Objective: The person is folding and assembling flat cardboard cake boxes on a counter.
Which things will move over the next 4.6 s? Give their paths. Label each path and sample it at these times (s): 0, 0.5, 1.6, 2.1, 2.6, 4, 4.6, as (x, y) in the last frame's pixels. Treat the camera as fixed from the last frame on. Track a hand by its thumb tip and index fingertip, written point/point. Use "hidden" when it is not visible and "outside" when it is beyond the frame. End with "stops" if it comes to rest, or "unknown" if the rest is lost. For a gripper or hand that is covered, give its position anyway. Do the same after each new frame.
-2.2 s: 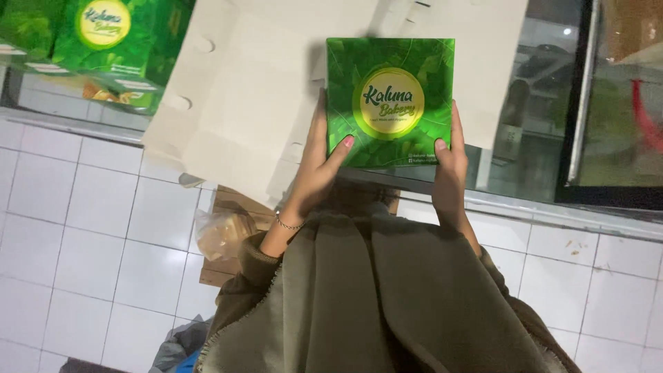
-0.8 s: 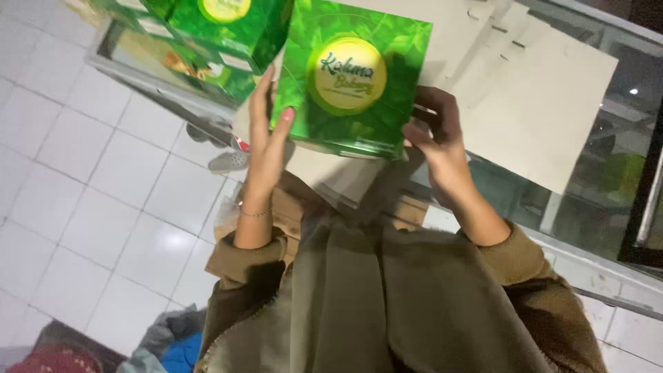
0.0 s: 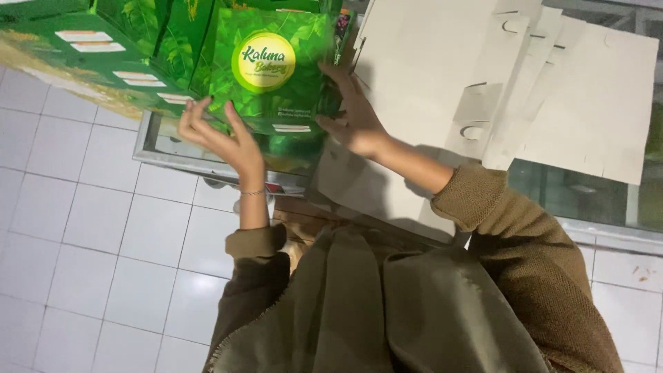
green Kaluna Bakery cake box: (266, 67) (278, 63) (298, 95) stops
white die-cut cardboard box blank: (425, 104) (425, 104) (446, 128) (434, 127) (429, 124) hidden (499, 78)
left hand: (230, 104)/(207, 99) (277, 127)/(266, 111) (463, 201)/(457, 183) (449, 207)/(451, 182) (486, 220)/(498, 199) (403, 141)/(407, 130) (409, 133)/(407, 125)
right hand: (318, 121)/(322, 63) (325, 124)/(333, 67) (481, 170)/(483, 144) (480, 121)/(470, 115) (460, 114)/(464, 125) unknown

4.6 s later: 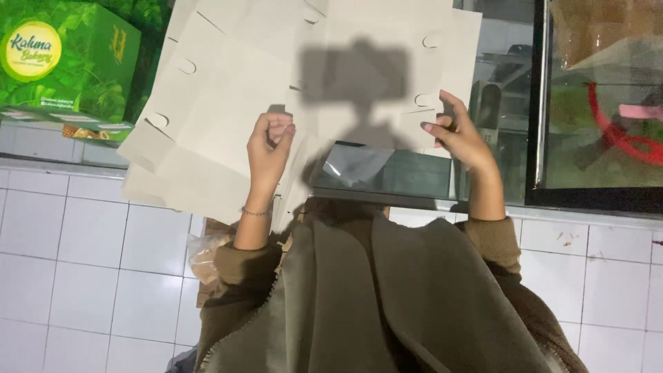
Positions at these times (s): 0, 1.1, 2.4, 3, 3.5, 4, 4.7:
white die-cut cardboard box blank: (371, 73) (405, 103) (424, 114) (420, 114) (420, 113) (419, 116) (420, 119)
left hand: (292, 129)/(289, 120) (339, 164)/(337, 151) (380, 166)/(374, 165) (383, 166)/(376, 166) (379, 165)/(370, 167) (376, 168)/(367, 165) (382, 174)/(372, 170)
right hand: (426, 125)/(442, 95) (361, 204)/(366, 174) (399, 171)/(402, 163) (399, 177)/(398, 155) (397, 178)/(397, 155) (392, 181)/(391, 157) (392, 184)/(391, 162)

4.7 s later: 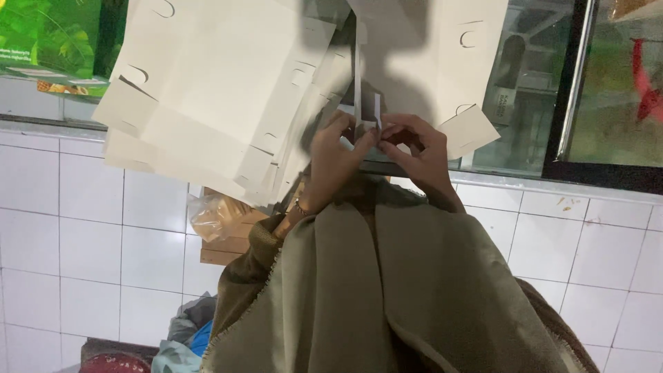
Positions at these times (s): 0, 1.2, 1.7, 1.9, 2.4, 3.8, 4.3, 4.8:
white die-cut cardboard box blank: (420, 68) (413, 70) (417, 71) (417, 72) (414, 73) (407, 70) stops
left hand: (372, 133)/(362, 127) (366, 130)/(353, 129) (372, 139)/(354, 141) (375, 143)/(356, 142) (374, 138)/(356, 128) (356, 133)/(346, 131) (349, 134)/(340, 124) (353, 136)/(339, 126)
right hand: (383, 144)/(384, 119) (379, 137)/(379, 132) (383, 133)/(390, 123) (384, 130)/(393, 122) (380, 130)/(380, 122) (369, 135)/(372, 115) (362, 128)/(368, 89) (358, 125)/(360, 104)

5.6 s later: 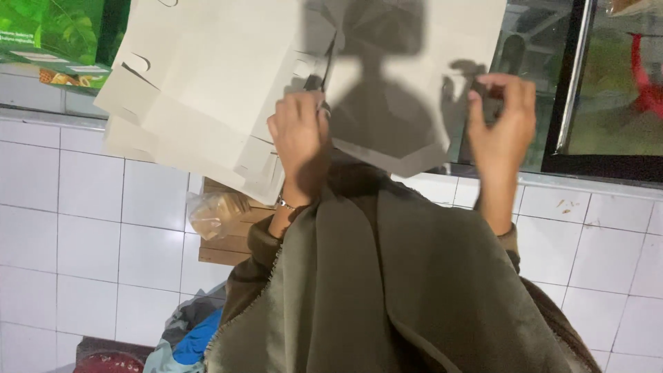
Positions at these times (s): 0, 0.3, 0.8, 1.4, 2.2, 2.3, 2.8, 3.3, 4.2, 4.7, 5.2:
white die-cut cardboard box blank: (404, 81) (397, 78) (389, 82) (382, 76) (383, 80) (383, 80) (382, 80) (380, 80) (382, 78) (386, 76) (400, 74)
left hand: (323, 112)/(320, 98) (423, 178)/(418, 147) (405, 135)/(397, 133) (399, 123)/(396, 115) (399, 141)/(400, 120) (398, 142)/(399, 121) (400, 147)/(399, 125) (401, 146)/(404, 126) (405, 138)/(407, 118) (403, 135)/(409, 126) (350, 55)/(329, 47)
right hand: (466, 97)/(475, 87) (456, 139)/(458, 152) (437, 136)/(429, 142) (412, 134)/(414, 139) (415, 134)/(413, 126) (414, 134)/(412, 131) (410, 138)/(414, 144) (415, 137)/(411, 136) (419, 139)/(414, 145) (413, 145)/(422, 145) (436, 149)/(454, 139)

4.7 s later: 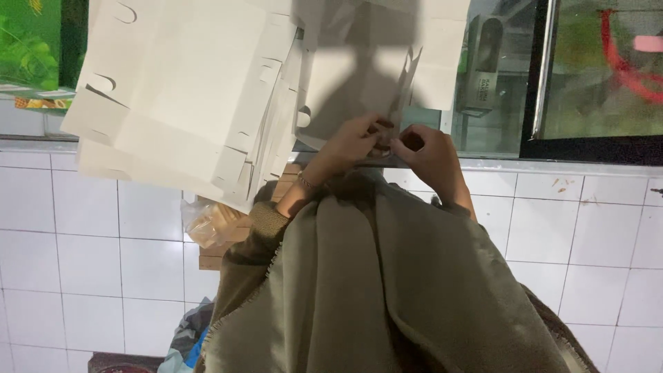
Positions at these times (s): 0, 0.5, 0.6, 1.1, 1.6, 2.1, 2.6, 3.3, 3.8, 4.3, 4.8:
white die-cut cardboard box blank: (360, 77) (373, 74) (380, 72) (410, 66) (392, 74) (393, 76) (391, 73) (388, 78) (389, 78) (388, 74) (379, 73)
left hand: (383, 134)/(389, 124) (321, 60)/(299, 53) (327, 74)/(312, 68) (377, 100)/(363, 80) (345, 94)/(342, 82) (351, 93)/(349, 95) (349, 94)/(346, 88) (345, 100)/(344, 89) (356, 107)/(337, 92) (344, 105)/(332, 94) (329, 93)/(321, 79)
right hand: (393, 144)/(402, 143) (417, 145)/(434, 134) (427, 137)/(446, 124) (314, 35)/(337, 2) (375, 66)/(369, 42) (374, 99)/(373, 76) (361, 98)/(364, 83) (360, 88)/(363, 85) (359, 93)/(357, 95) (350, 95)/(346, 91) (391, 79)/(406, 51)

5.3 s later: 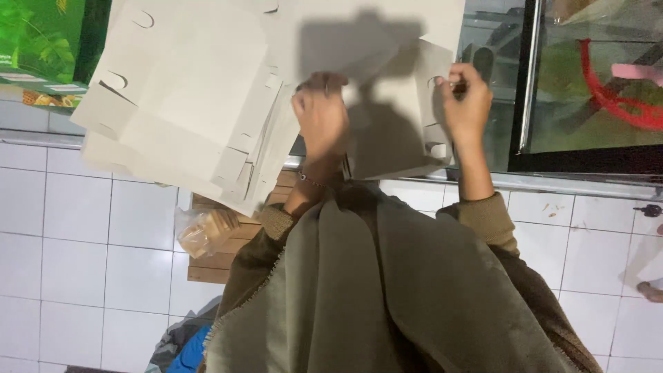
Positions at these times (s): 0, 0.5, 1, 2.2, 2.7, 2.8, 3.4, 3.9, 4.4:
white die-cut cardboard box blank: (381, 88) (362, 98) (375, 100) (364, 97) stops
left hand: (340, 101)/(340, 84) (396, 71)/(386, 78) (373, 55)/(373, 53) (404, 110)/(397, 96) (401, 109)/(403, 83) (403, 110)/(403, 83) (395, 97)/(399, 95) (397, 98)/(400, 92) (397, 100)/(404, 95)
right hand: (438, 82)/(450, 71) (403, 110)/(406, 94) (437, 94)/(441, 96) (412, 93)/(422, 106) (408, 99)/(424, 104) (408, 100)/(422, 105) (413, 97)/(421, 97) (403, 99)/(426, 93) (415, 99)/(424, 91)

